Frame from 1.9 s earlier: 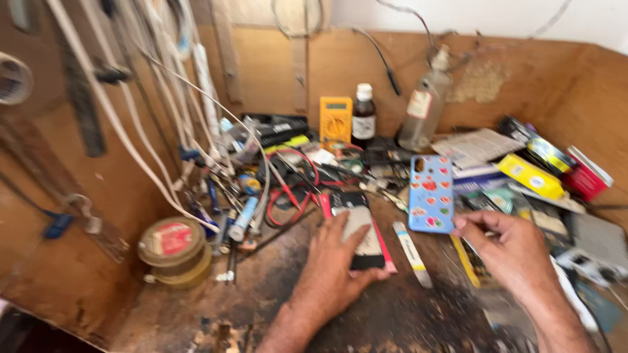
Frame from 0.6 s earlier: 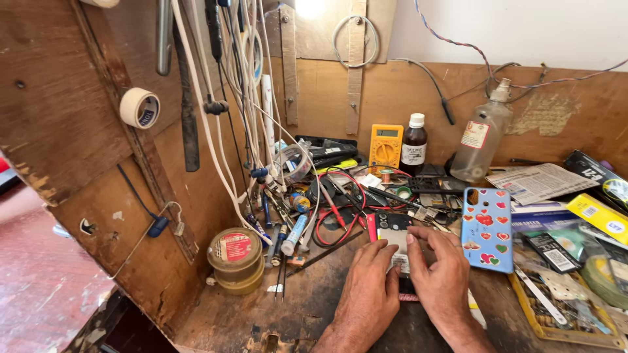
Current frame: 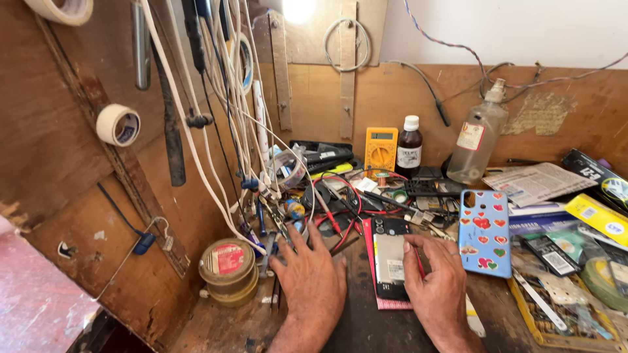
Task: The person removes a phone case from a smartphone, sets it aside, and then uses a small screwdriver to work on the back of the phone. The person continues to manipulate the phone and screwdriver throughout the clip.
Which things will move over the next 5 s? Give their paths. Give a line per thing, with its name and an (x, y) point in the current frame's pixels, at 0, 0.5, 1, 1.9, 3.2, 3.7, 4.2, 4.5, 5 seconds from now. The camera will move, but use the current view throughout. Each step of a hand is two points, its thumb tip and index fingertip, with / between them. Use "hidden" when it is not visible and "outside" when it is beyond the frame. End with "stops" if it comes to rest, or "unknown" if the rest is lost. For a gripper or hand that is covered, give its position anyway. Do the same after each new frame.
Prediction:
round brown tin with red label: (230, 270) (230, 270) (230, 270) (232, 273) (242, 265) (236, 266) stops
left hand: (341, 262)/(307, 221) (350, 257)/(335, 227) (376, 269)/(376, 240) (261, 282)/(218, 252) (264, 285)/(223, 246) (316, 299)/(293, 269) (435, 278)/(375, 227) (423, 290)/(372, 239) (420, 310)/(363, 260)
right hand: (409, 247)/(410, 241) (407, 248)/(409, 239) (404, 253)/(404, 243) (401, 257)/(402, 249) (406, 266)/(406, 255) (452, 283)/(455, 274) (457, 294)/(464, 280) (452, 299)/(461, 285) (449, 297)/(462, 285)

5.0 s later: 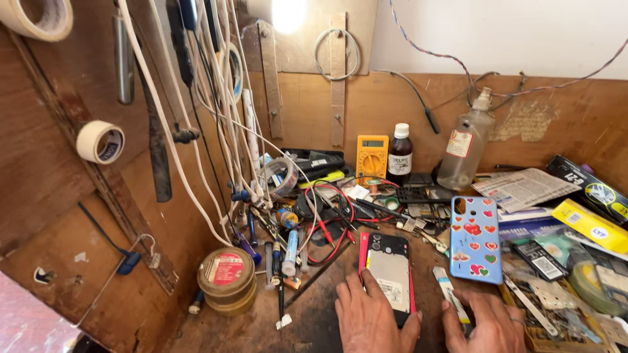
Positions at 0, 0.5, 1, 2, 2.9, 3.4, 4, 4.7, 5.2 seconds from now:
blue phone case with heart stickers and white inside: (475, 239) (475, 239) (475, 239) (475, 239) (513, 189) (490, 219) (565, 206) (412, 259) (399, 261)
left hand: (417, 318)/(358, 269) (406, 328)/(373, 269) (415, 307)/(379, 263) outside/(372, 308) (448, 265)/(413, 217) (427, 298)/(396, 255) (416, 299)/(388, 259) (391, 280)/(364, 238) (379, 280)/(368, 255)
right hand: (445, 303)/(458, 290) (448, 305)/(458, 295) (448, 298)/(457, 287) outside (516, 206)/(538, 193) (496, 224)/(515, 215) (583, 212)/(586, 201) (427, 291)/(426, 275) (408, 301)/(420, 276)

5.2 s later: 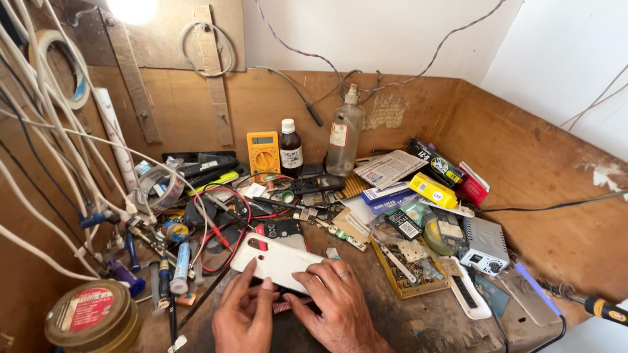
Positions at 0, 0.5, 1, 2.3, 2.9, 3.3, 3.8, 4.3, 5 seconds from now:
blue phone case with heart stickers and white inside: (280, 263) (279, 263) (277, 261) (379, 175) (386, 178) stops
black smartphone with exposed silver battery: (286, 236) (286, 236) (286, 236) (286, 236) (260, 263) (268, 260) (275, 259) (281, 258) (286, 258)
left hand: (267, 283)/(256, 261) (260, 282)/(252, 264) (268, 283)/(260, 263) (275, 281)/(264, 259) (274, 281)/(268, 268) (272, 286)/(266, 266) (188, 254)/(183, 241) (160, 253)/(153, 247) (157, 240)/(152, 238)
right hand: (290, 298)/(297, 273) (290, 298)/(309, 242) (291, 303)/(305, 247) (368, 192)/(399, 179) (334, 215)/(353, 197) (294, 272)/(306, 253) stops

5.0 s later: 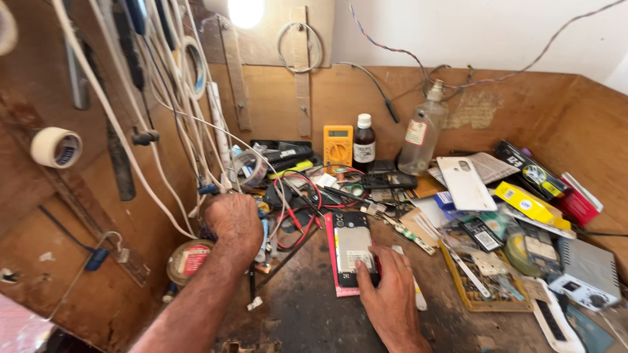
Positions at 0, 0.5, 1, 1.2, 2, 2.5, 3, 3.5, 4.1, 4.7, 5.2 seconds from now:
small blue screwdriver: hidden hidden (388, 250) (411, 251) (380, 248) (369, 247) (365, 247) (359, 245) stops
black smartphone with exposed silver battery: (355, 249) (360, 252) (360, 253) (360, 253) (348, 249) stops
left hand: (245, 217)/(240, 215) (316, 244)/(324, 224) (360, 257)/(364, 229) (353, 279)/(344, 242) (350, 288)/(335, 244) (349, 288)/(333, 241) (350, 288)/(332, 240) (345, 287)/(330, 242) (346, 287)/(329, 242) (346, 288)/(319, 233) (347, 289)/(313, 230)
right hand: (361, 264)/(373, 251) (357, 269)/(379, 240) (383, 262)/(386, 254) (403, 250)/(422, 237) (376, 252)/(398, 220) (366, 252)/(388, 219) (361, 252)/(380, 219) (353, 254)/(364, 220) (361, 248)/(367, 221) (361, 238)/(364, 216) (362, 241)/(363, 215)

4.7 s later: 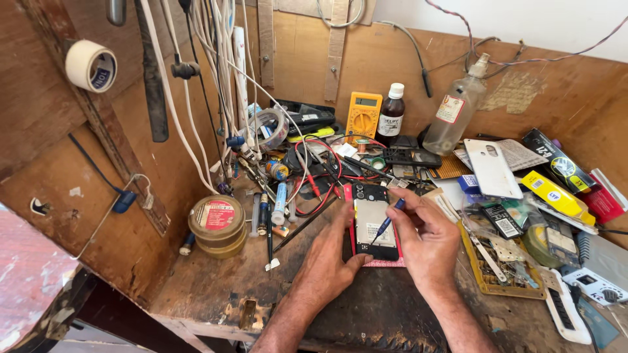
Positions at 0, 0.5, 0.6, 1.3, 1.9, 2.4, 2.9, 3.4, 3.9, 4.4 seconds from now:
small blue screwdriver: (388, 221) (390, 218) (387, 220) (388, 219) (404, 217) (405, 221) (398, 220) (397, 219) (396, 218) (402, 224)
left hand: (369, 259)/(347, 201) (369, 260)/(340, 197) (368, 261)/(340, 197) (368, 260)/(345, 202) (369, 261)/(351, 206) (371, 259)/(364, 214) (368, 259)/(362, 213) (369, 260)/(358, 209) stops
right hand: (391, 212)/(396, 189) (392, 215)/(397, 188) (384, 213)/(392, 188) (388, 211)/(396, 187) (403, 217)/(423, 183) (402, 221)/(418, 191) (385, 223)/(402, 191) (398, 220)/(406, 193) (392, 217)/(402, 189) (404, 216)/(417, 192)

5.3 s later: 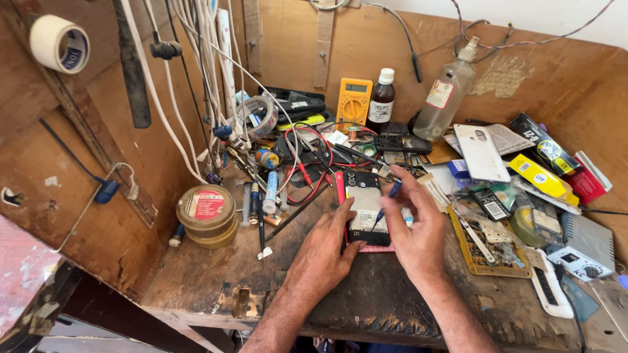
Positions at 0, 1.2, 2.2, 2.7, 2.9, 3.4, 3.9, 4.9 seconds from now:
small blue screwdriver: (388, 203) (428, 213) (422, 218) (422, 210) (419, 215) (418, 208) (415, 213) (420, 201)
black smartphone with exposed silver battery: (366, 208) (368, 209) (367, 202) (365, 197) (366, 202) (367, 194) (367, 198) (370, 206)
left hand: (359, 246)/(347, 197) (375, 232)/(369, 226) (366, 231)/(368, 221) (367, 229)/(369, 215) (370, 226)/(371, 215) (375, 224)/(371, 213) (373, 225)/(369, 213) (377, 241)/(365, 201)
right hand: (388, 201)/(397, 172) (424, 213)/(456, 184) (416, 219)/(444, 191) (410, 218)/(438, 192) (408, 218)/(431, 195) (406, 218)/(418, 198) (406, 220)/(417, 200) (408, 208)/(444, 176)

